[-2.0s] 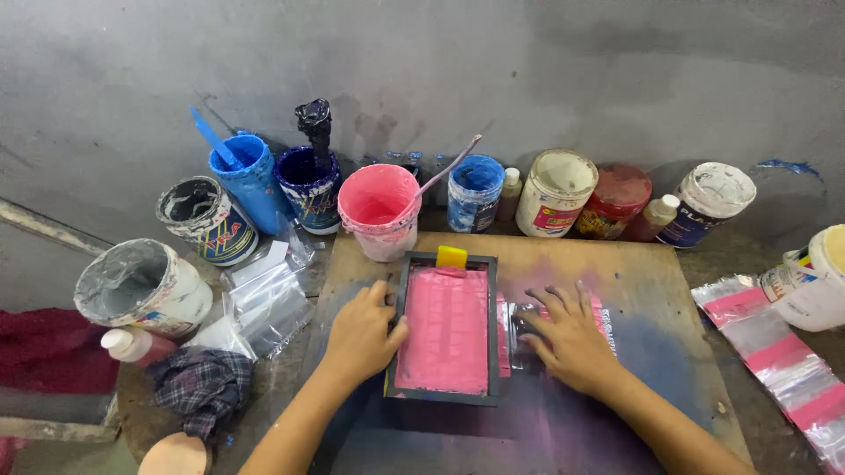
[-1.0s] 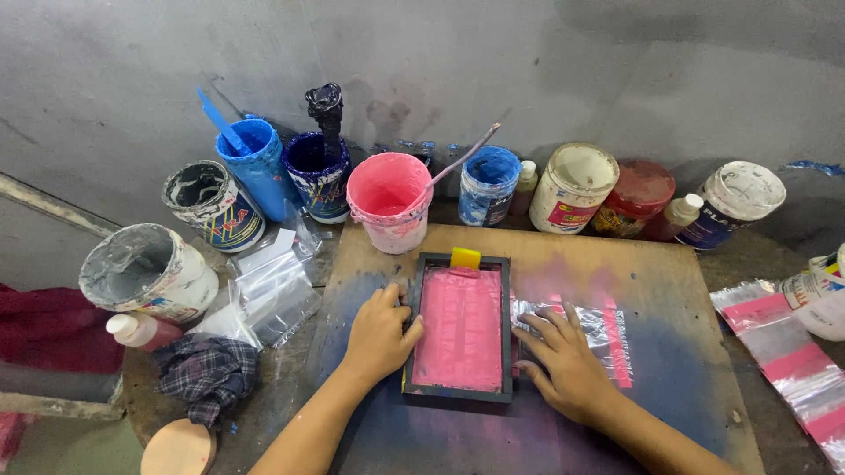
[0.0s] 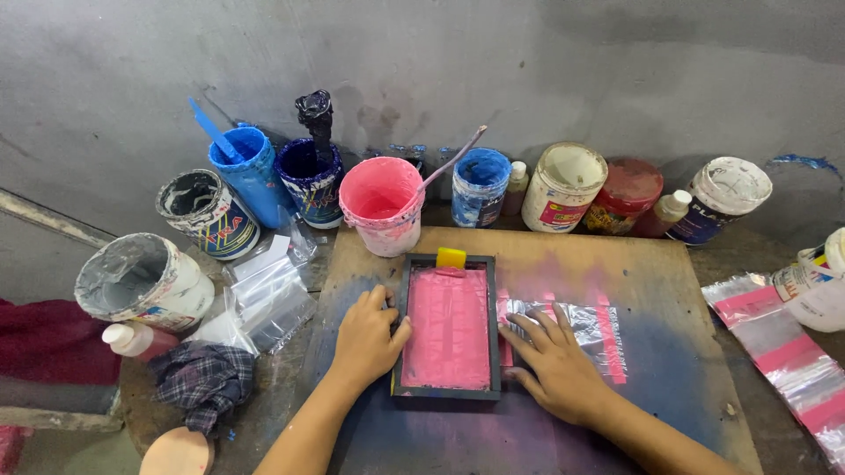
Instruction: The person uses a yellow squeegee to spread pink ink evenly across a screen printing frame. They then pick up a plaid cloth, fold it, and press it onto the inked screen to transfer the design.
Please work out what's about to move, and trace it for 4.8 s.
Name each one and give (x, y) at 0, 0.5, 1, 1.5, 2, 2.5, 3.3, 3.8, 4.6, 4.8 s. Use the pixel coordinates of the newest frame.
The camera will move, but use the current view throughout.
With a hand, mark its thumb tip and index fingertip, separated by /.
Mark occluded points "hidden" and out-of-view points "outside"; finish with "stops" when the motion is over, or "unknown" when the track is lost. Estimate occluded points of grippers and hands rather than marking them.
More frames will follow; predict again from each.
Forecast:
yellow squeegee: (450, 260) (450, 260) (450, 260) (450, 260) (451, 259) (445, 322) (440, 280) (451, 376) (460, 361) (463, 383)
left hand: (408, 320)/(390, 330) (415, 322)/(398, 333) (418, 321)/(398, 330) (415, 274)/(409, 259) (414, 273)/(416, 260) (410, 279)/(418, 256) stops
right hand: (506, 370)/(500, 328) (512, 364)/(508, 328) (512, 366)/(508, 328) (507, 292)/(496, 275) (455, 259)/(456, 245) (456, 336)/(446, 318) (462, 279)/(441, 277) (480, 368)/(450, 371) (489, 357)/(460, 351) (485, 377)/(464, 375)

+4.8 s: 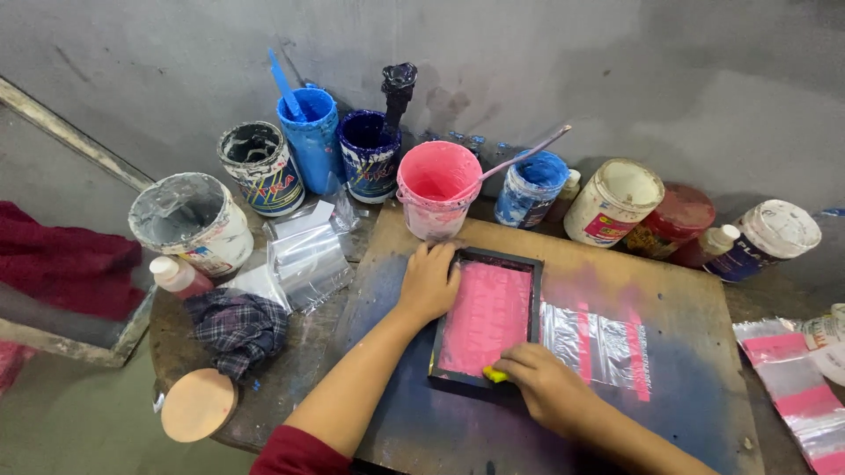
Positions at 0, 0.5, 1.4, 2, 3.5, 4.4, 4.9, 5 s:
yellow squeegee: (495, 375) (514, 269) (503, 368) (479, 301) (491, 281) (476, 279) (467, 371) (468, 366)
left hand: (454, 267)/(463, 248) (462, 327)/(463, 250) (444, 344)/(460, 257) (442, 345)/(460, 258) (455, 355)/(449, 261) (442, 349)/(459, 267) stops
right hand: (514, 373)/(492, 368) (520, 275)/(512, 268) (521, 373)/(503, 360) (486, 312)/(478, 296) (499, 288)/(488, 284) (490, 286)/(470, 278) (490, 375)/(465, 366) (483, 367)/(469, 367)

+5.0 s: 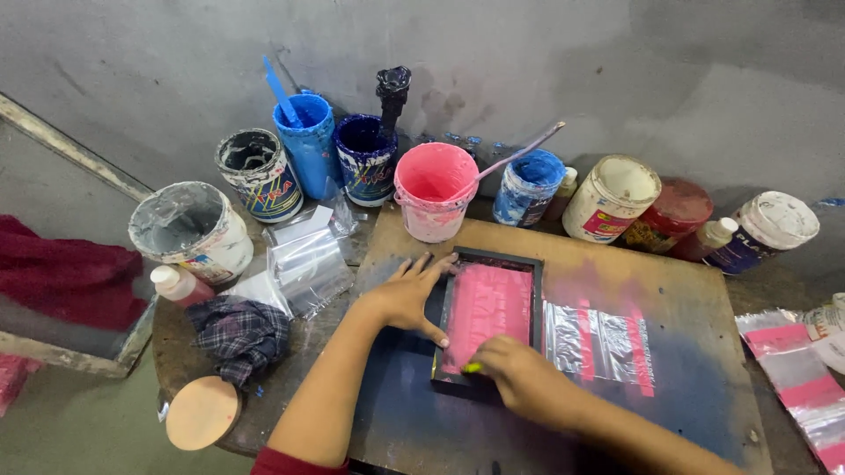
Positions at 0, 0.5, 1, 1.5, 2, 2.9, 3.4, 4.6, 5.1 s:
yellow squeegee: (471, 368) (463, 316) (482, 292) (468, 342) (493, 290) (511, 272) (504, 371) (482, 287) (468, 350)
right hand: (487, 369)/(473, 369) (481, 319)/(464, 312) (498, 302)/(484, 295) (495, 348)/(468, 339) (510, 300)/(494, 290) (519, 280)/(516, 274) (518, 378)/(509, 373) (492, 290)/(486, 293) (498, 359)/(466, 348)

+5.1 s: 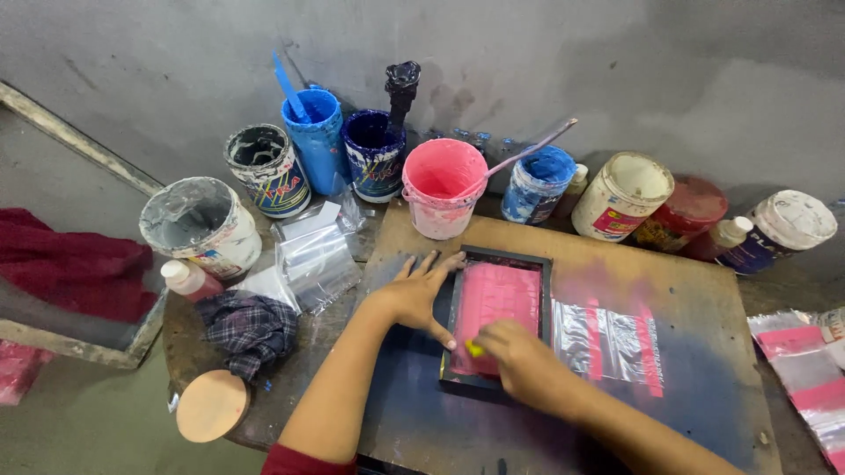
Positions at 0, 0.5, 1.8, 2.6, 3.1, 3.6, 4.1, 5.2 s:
yellow squeegee: (474, 347) (489, 268) (499, 334) (518, 304) (518, 335) (492, 358) (522, 273) (497, 345)
left hand: (454, 354)/(463, 255) (463, 359)/(456, 257) (455, 355)/(463, 254) (454, 354)/(465, 260) (454, 356)/(467, 262) (463, 358)/(462, 279) (461, 371)/(460, 293) (450, 379)/(461, 287)
right hand: (504, 356)/(472, 345) (505, 274)/(491, 268) (526, 345)/(498, 329) (540, 313)/(515, 305) (537, 342)/(515, 342) (509, 369)/(492, 359) (529, 279)/(522, 275) (525, 358)/(497, 345)

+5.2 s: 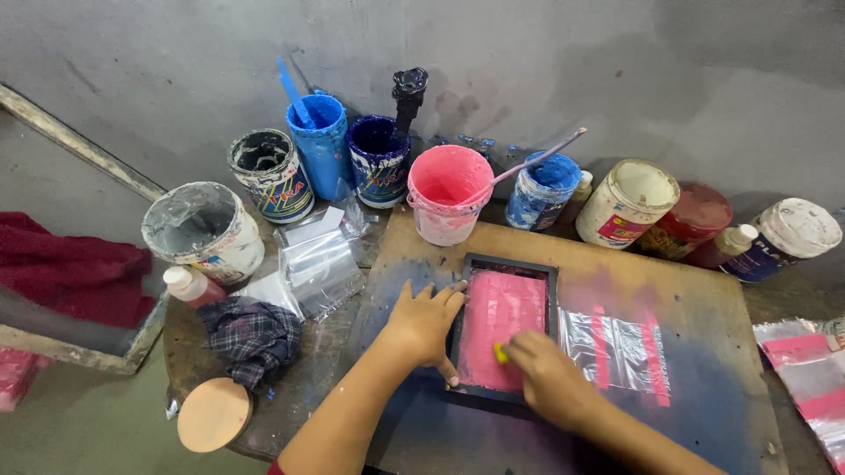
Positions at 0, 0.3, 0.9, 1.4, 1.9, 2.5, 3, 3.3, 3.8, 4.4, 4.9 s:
yellow squeegee: (500, 352) (500, 339) (483, 360) (481, 274) (478, 381) (489, 312) (512, 315) (515, 295) (521, 331) (522, 380) (517, 277)
left hand: (455, 388)/(464, 294) (452, 388)/(463, 295) (458, 385)/(462, 293) (459, 387)/(461, 291) (457, 388)/(462, 285) (456, 389)/(461, 289) (455, 390)/(461, 300) (457, 390)/(459, 306) (459, 389)/(460, 302) (457, 392)/(467, 301) (474, 319)/(451, 297)
right hand: (529, 366)/(501, 353) (534, 347)/(524, 351) (508, 367)/(483, 360) (494, 278)/(484, 275) (490, 382)/(484, 389) (511, 320)/(488, 317) (527, 323)/(517, 316) (525, 301)/(516, 302) (537, 339)/(525, 337) (544, 386)/(522, 380) (520, 269)/(519, 262)

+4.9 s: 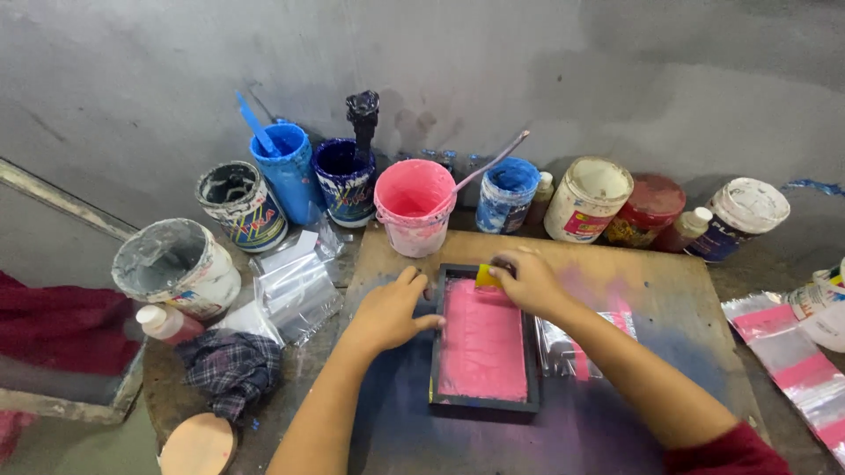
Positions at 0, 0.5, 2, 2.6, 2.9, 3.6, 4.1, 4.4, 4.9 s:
black screen printing frame with pink ink: (483, 338) (485, 338) (474, 336) (473, 335) (431, 336) (370, 337) (358, 334) stops
yellow squeegee: (487, 277) (478, 271) (475, 263) (476, 262) (440, 265) (376, 271) stops
clear plastic strip with thin pink stripes: (565, 348) (565, 348) (560, 342) (572, 341) (549, 348) (520, 344) (535, 337) (534, 337) (539, 341)
left hand: (445, 322)/(422, 304) (446, 315)/(427, 326) (435, 316)/(408, 323) (434, 313)/(411, 321) (391, 310)/(372, 314) (337, 310)/(319, 314) (440, 308)/(437, 290) (438, 310)/(435, 295) (441, 311)/(442, 306)
right hand: (490, 270)/(489, 263) (533, 273)/(533, 272) (572, 351)/(563, 342) (556, 366)/(536, 339) (508, 374)/(488, 345) (521, 335)/(503, 312) (624, 315)/(621, 304) (636, 317)/(629, 309) (624, 324)/(625, 322)

